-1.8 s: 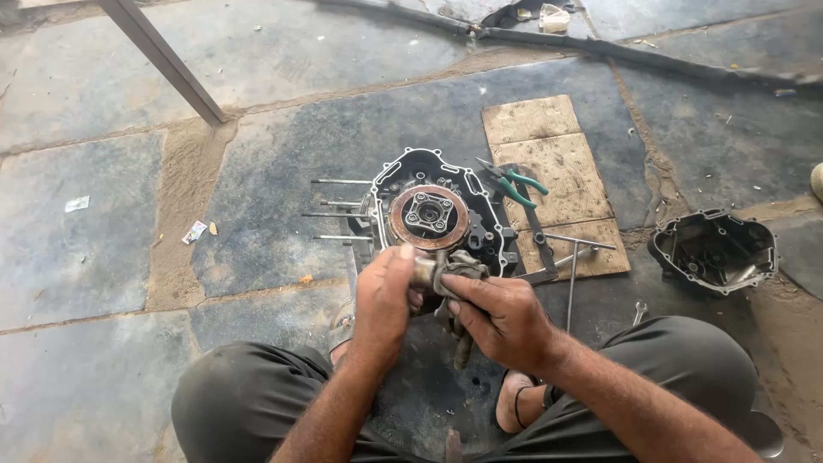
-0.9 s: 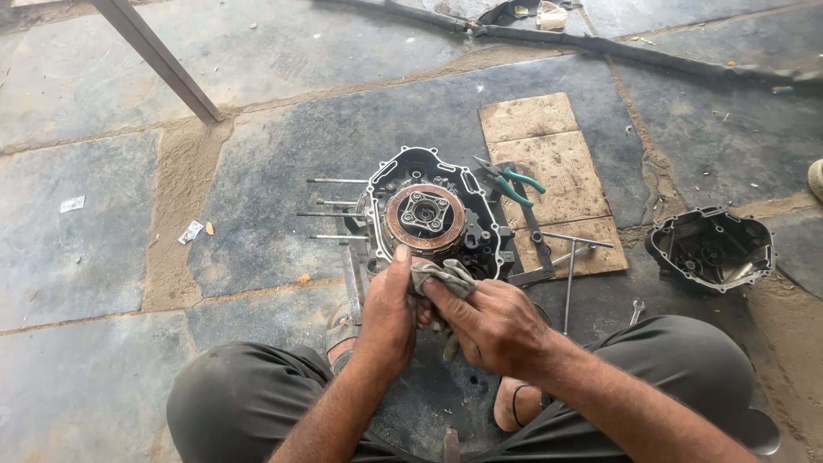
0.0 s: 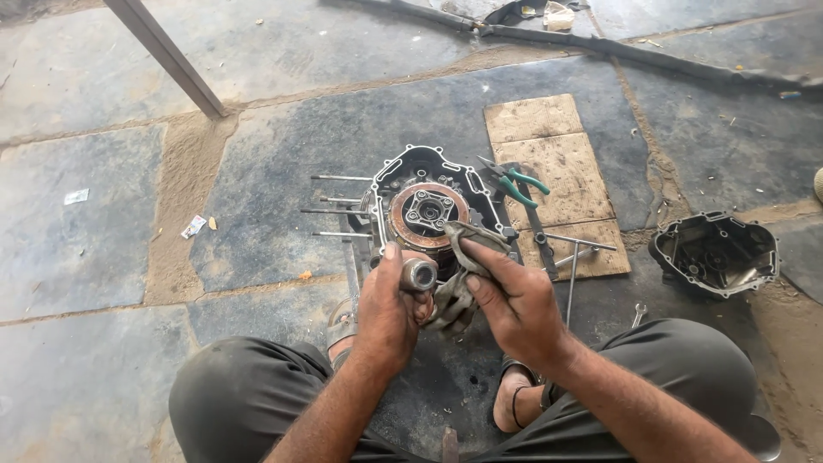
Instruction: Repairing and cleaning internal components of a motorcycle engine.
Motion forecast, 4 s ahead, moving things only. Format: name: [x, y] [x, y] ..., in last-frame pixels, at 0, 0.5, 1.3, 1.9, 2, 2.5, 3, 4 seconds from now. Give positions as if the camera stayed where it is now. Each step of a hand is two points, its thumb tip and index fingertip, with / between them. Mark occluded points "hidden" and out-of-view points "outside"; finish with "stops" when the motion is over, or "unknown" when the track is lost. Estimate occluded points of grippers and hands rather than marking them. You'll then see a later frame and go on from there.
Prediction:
cylindrical steel socket: [419, 275] [429, 265] [431, 269] [443, 280] [449, 272] [448, 269] [444, 279] [434, 270]
dirty grey rag: [462, 278] [466, 290] [448, 300] [464, 288] [471, 292] [464, 286] [460, 291] [462, 306]
left hand: [386, 246]/[426, 266] [409, 261]/[424, 255] [439, 281]/[427, 252] [425, 279]/[442, 263] [429, 277]/[441, 259] [433, 278]/[439, 251] [441, 290]/[440, 248] [433, 290]/[410, 226]
right hand: [470, 278]/[466, 241] [493, 264]/[464, 247] [459, 302]/[446, 258] [477, 295]/[472, 282] [487, 292]/[483, 272] [485, 281]/[471, 249] [474, 290]/[462, 263] [457, 297]/[448, 255]

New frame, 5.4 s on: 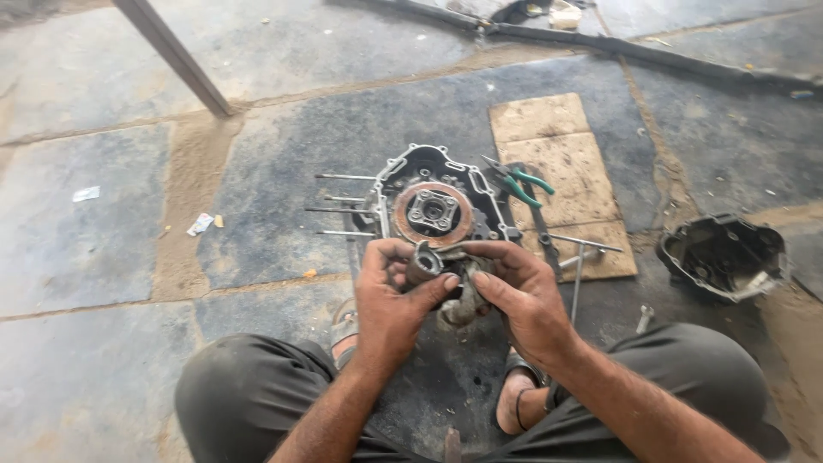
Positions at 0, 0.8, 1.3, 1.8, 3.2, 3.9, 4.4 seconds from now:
cylindrical steel socket: [424, 265] [422, 245] [484, 274] [470, 279] [461, 265] [459, 269] [453, 261]
dirty grey rag: [462, 291] [424, 282] [495, 279] [455, 319] [449, 299] [448, 295] [440, 297]
left hand: [449, 277]/[418, 253] [426, 259]/[441, 246] [492, 313]/[478, 278] [446, 277]/[477, 267] [453, 278]/[457, 270] [449, 284]/[456, 272] [441, 276]/[449, 266]
right hand: [480, 277]/[468, 250] [487, 253]/[479, 218] [501, 256]/[498, 247] [499, 281]/[481, 263] [720, 307]/[725, 272] [620, 207]/[627, 190] [651, 176]/[663, 131]

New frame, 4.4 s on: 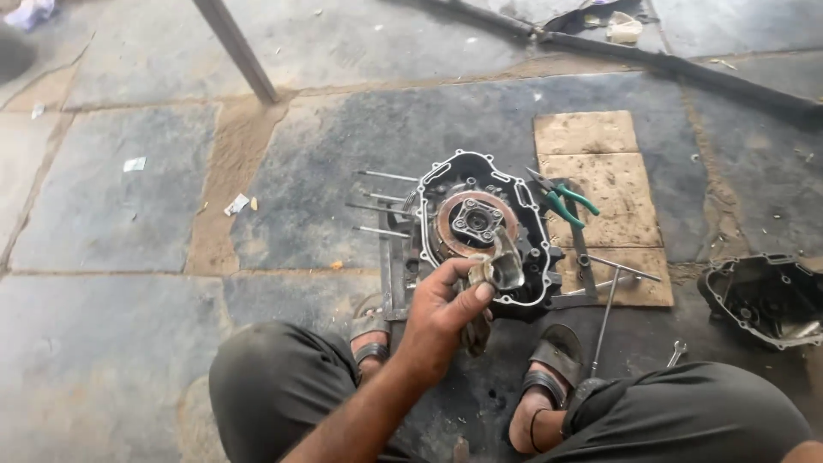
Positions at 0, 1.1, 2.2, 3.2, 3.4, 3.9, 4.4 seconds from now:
cylindrical steel socket: [499, 271] [482, 268] [507, 278] [488, 263] stops
dirty grey rag: [481, 306] [465, 309] [497, 302] [541, 314] [535, 319] [524, 323] [533, 316]
left hand: [486, 285]/[491, 275] [461, 284]/[471, 272] [491, 290]/[503, 266] [478, 278]/[483, 258] [480, 277]/[484, 261] stops
right hand: [750, 214]/[775, 167] [516, 261]/[510, 220] [546, 226]/[532, 217] [535, 268]/[533, 249] [529, 269]/[528, 259] [515, 280]/[525, 280] [530, 268]/[528, 251]

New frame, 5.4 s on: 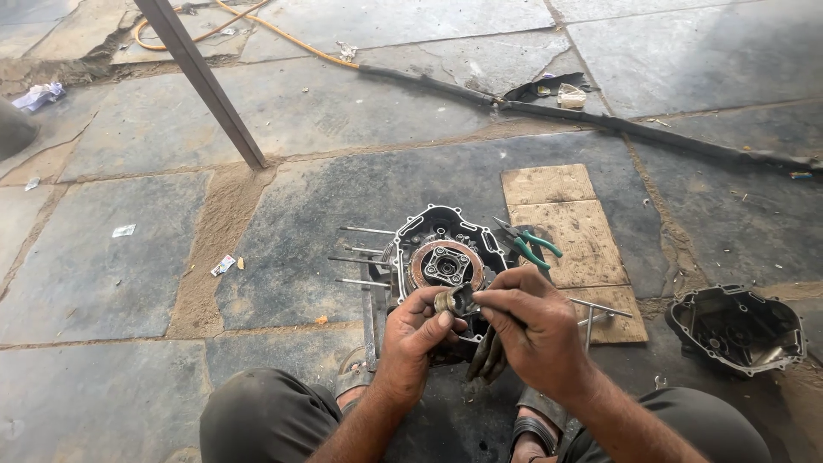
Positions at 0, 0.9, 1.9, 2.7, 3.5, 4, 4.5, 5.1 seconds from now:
cylindrical steel socket: [457, 301] [461, 305] [461, 298] [454, 314] [457, 330] [470, 313] [470, 315] [463, 318]
dirty grey rag: [490, 347] [486, 351] [474, 345] [456, 335] [446, 336] [468, 334] [457, 335] [455, 333]
left hand: [449, 312]/[456, 294] [463, 319]/[462, 297] [450, 308]/[446, 284] [406, 289]/[405, 287] [390, 282]/[392, 278] [475, 320]/[460, 288] [463, 314]/[466, 310] [440, 301]/[447, 303]
right hand: [483, 308]/[481, 296] [479, 311]/[489, 298] [468, 313]/[468, 285] [451, 338]/[459, 307] [458, 347]/[461, 327] [463, 330]/[465, 310] [465, 329]/[472, 302] [458, 340]/[460, 304]

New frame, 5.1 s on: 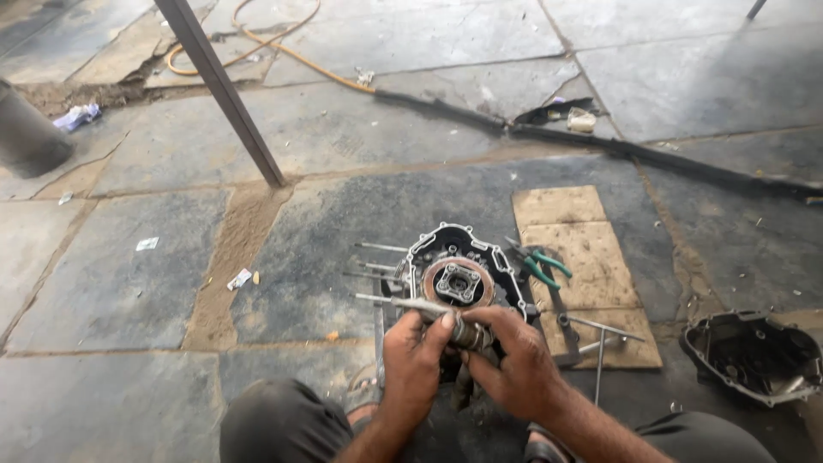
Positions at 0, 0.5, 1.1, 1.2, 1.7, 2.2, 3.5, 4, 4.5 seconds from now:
cylindrical steel socket: [471, 334] [470, 325] [408, 301] [389, 292] [423, 309] [434, 316] [454, 319] [449, 311] [442, 314]
dirty grey rag: [463, 350] [466, 343] [470, 342] [476, 340] [490, 340] [503, 335] [516, 331] [495, 339] [473, 382]
left hand: [448, 318]/[456, 320] [477, 339]/[462, 300] [416, 305]/[416, 291] [395, 297]/[395, 281] [411, 297]/[423, 282] [411, 298]/[434, 281] [455, 323]/[450, 292] [447, 311]/[449, 286] [447, 310]/[448, 295]
right hand: [466, 356]/[468, 321] [467, 344]/[471, 312] [462, 351]/[462, 315] [470, 343]/[470, 317] [487, 322]/[478, 308] [496, 320]/[500, 318] [503, 342]/[496, 321] [484, 339]/[487, 325] [489, 345]/[466, 319]

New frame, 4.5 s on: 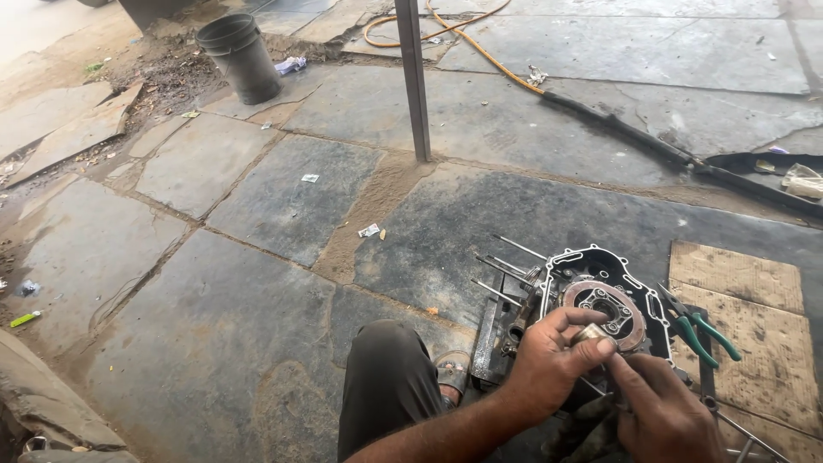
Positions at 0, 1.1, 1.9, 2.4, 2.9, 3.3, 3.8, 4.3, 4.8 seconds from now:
cylindrical steel socket: [593, 340] [603, 344] [593, 357] [594, 357] [606, 364] [600, 364] [613, 360] [614, 376] [602, 372]
dirty grey rag: [592, 422] [599, 429] [628, 424] [597, 422] [614, 452] [598, 437] [602, 424] [616, 444] [614, 431]
left hand: [607, 339]/[604, 322] [606, 353]/[604, 326] [580, 328]/[601, 336] [610, 358]/[600, 343] [620, 379]/[615, 345] [619, 375]/[609, 345] [614, 363]/[613, 344] [629, 380]/[617, 360] [611, 370]/[601, 356]
right hand: [625, 393]/[610, 354] [612, 419]/[605, 396] [622, 398]/[639, 374] [607, 412]/[605, 374] [619, 420]/[604, 390] [611, 408]/[601, 374] [622, 395]/[624, 372] [624, 407]/[610, 389] [597, 404]/[591, 381]

